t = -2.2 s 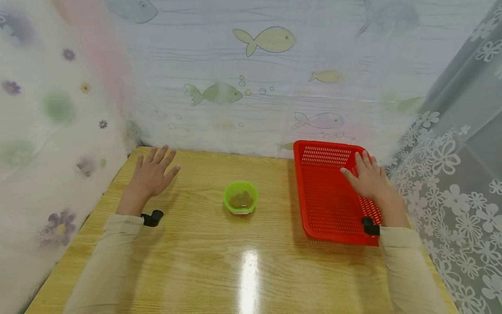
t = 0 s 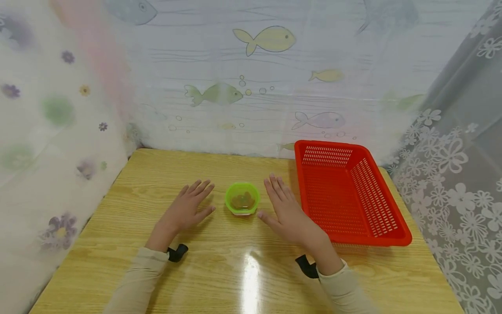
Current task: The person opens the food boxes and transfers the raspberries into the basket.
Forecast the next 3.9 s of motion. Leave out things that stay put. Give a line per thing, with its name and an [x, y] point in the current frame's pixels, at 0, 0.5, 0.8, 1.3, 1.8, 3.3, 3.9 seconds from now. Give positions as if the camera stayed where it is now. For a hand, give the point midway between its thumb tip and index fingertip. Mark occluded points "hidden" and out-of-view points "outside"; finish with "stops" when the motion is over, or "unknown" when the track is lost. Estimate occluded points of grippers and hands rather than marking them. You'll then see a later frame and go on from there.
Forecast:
round green lid: [242, 197] [242, 197] [242, 197] [242, 197] [238, 184] stops
clear plastic food box: [242, 209] [242, 209] [242, 209] [234, 191] stops
left hand: [212, 196] [219, 201] [221, 193] [227, 186] [231, 187] stops
right hand: [260, 195] [241, 209] [238, 199] [240, 189] stops

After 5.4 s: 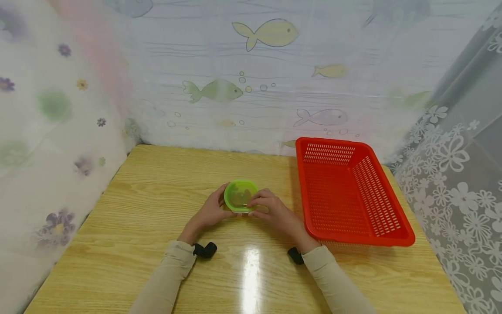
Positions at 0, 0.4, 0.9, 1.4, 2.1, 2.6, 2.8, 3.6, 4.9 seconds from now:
right hand: [247, 213] [247, 212] [247, 213] [247, 214] [246, 212] [246, 212] [245, 212] [246, 212] [246, 202]

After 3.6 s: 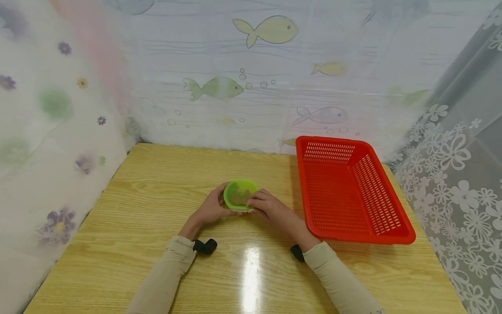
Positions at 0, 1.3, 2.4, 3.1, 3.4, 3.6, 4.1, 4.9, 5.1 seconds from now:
round green lid: [241, 194] [240, 195] [241, 191] [248, 185] [252, 181] [255, 179] [262, 175] [267, 179] [266, 181]
right hand: [246, 211] [246, 200] [251, 192] [261, 181] [266, 177] [268, 173] [274, 167] stops

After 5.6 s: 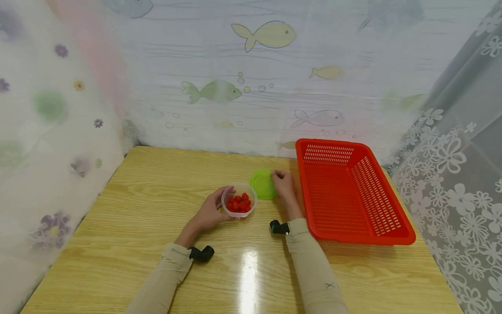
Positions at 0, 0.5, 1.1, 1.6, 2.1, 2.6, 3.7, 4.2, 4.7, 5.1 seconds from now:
right hand: [270, 172] [269, 175] [270, 176] [266, 175] [262, 173] [250, 182] [236, 202] stops

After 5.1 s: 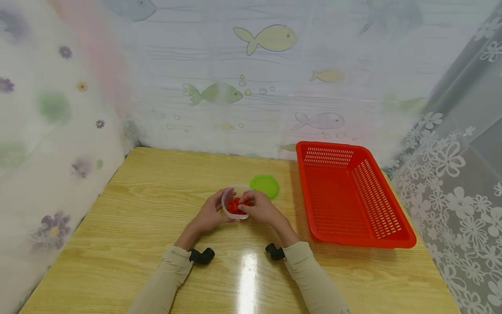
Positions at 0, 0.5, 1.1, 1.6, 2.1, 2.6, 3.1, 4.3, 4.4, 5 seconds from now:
red raspberry: hidden hidden hidden [243, 198] [245, 197] [246, 197] [246, 198] [282, 192] [291, 188] [339, 159]
right hand: [237, 207] [236, 205] [238, 204] [238, 202] [242, 200] [247, 196] [248, 198] [279, 192] [288, 189] [337, 158]

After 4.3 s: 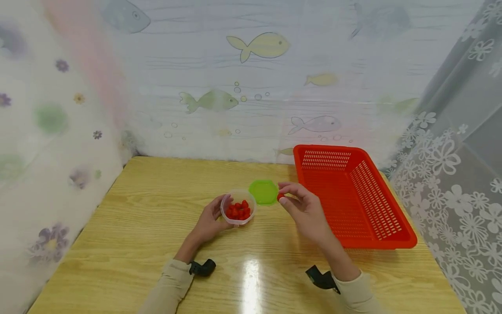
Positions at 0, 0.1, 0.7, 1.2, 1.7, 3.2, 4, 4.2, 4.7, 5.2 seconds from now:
red raspberry: [281, 196] [290, 193] [337, 161] [337, 163] hidden hidden [321, 189] stops
right hand: [277, 197] [287, 193] [334, 160] [333, 160] [334, 163] [296, 155] [248, 189] [244, 196] [233, 207] [231, 211]

